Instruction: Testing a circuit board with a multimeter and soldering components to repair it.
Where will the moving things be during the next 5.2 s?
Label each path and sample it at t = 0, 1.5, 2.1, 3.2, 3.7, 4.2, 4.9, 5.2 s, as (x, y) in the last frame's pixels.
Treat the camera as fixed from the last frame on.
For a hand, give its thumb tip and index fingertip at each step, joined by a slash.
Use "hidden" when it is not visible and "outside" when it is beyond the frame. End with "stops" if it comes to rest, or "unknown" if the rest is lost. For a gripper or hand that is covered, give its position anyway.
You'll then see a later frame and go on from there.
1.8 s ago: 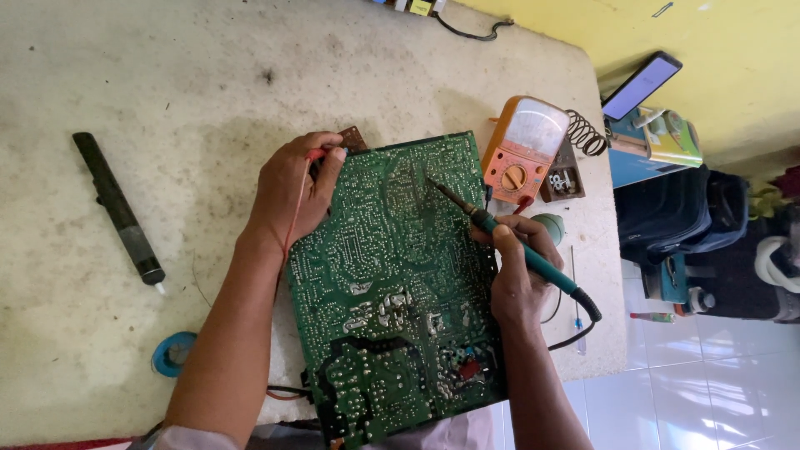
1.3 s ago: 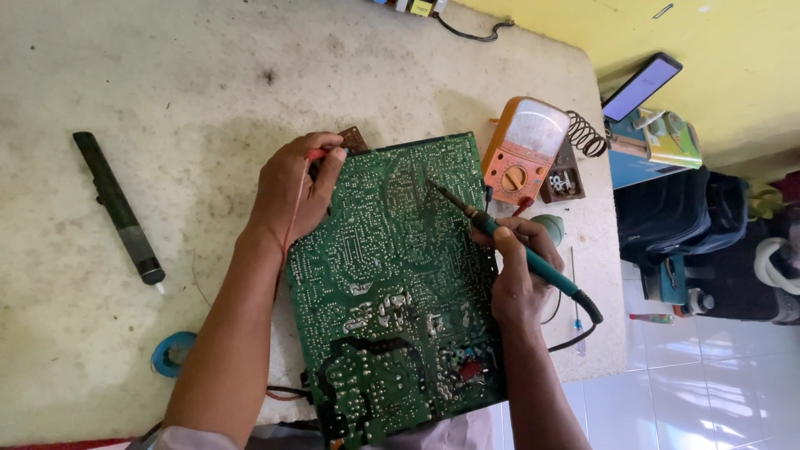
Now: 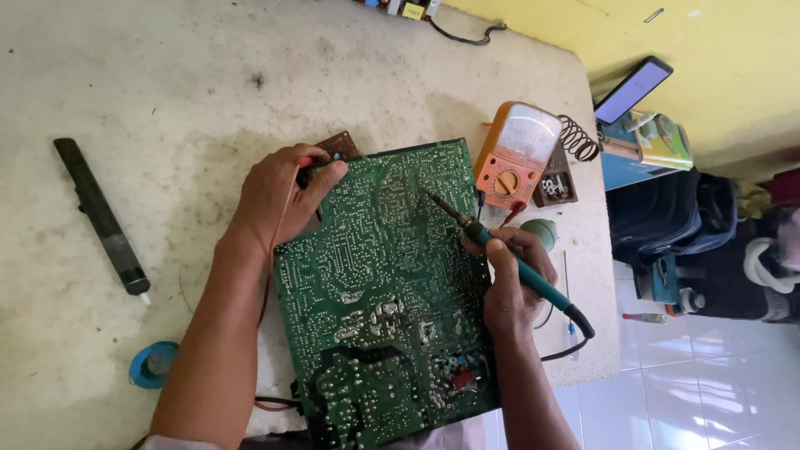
teal soldering iron: (506, 259) (510, 259) (511, 263) (536, 284) (527, 279) (541, 273) (514, 266) (509, 266)
red multimeter probe: (305, 161) (308, 161) (272, 149) (261, 181) (245, 168) (231, 158) (375, 156) (358, 170)
left hand: (347, 164)/(330, 159) (348, 163)/(333, 160) (289, 154)/(258, 142) (285, 103)/(272, 71) (272, 178)/(259, 148) (223, 167)/(221, 153) (413, 146)/(418, 120) (399, 176)/(400, 159)
right hand: (490, 240)/(487, 228) (489, 240)/(487, 231) (487, 240)/(486, 234) (525, 259)/(512, 253) (516, 257)/(500, 249) (528, 248)/(526, 242) (498, 248)/(498, 238) (493, 246)/(495, 239)

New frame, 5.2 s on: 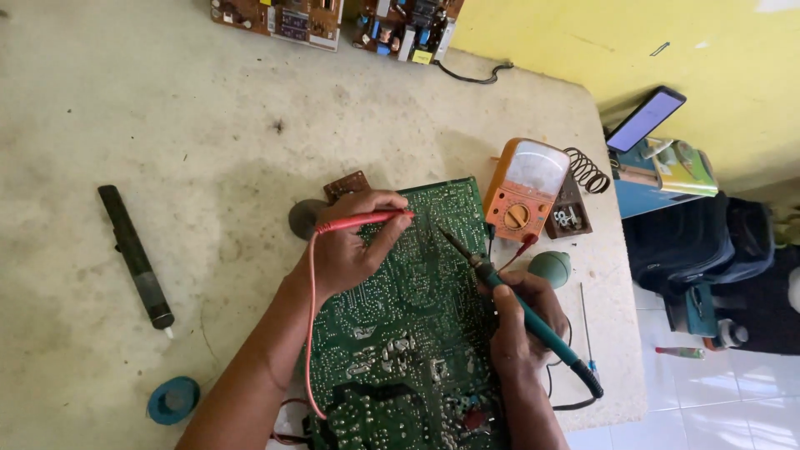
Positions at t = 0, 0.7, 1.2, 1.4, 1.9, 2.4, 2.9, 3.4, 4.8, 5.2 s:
red multimeter probe: (366, 219) (375, 232) stops
left hand: (407, 222)/(408, 205) (415, 232)/(405, 232) stops

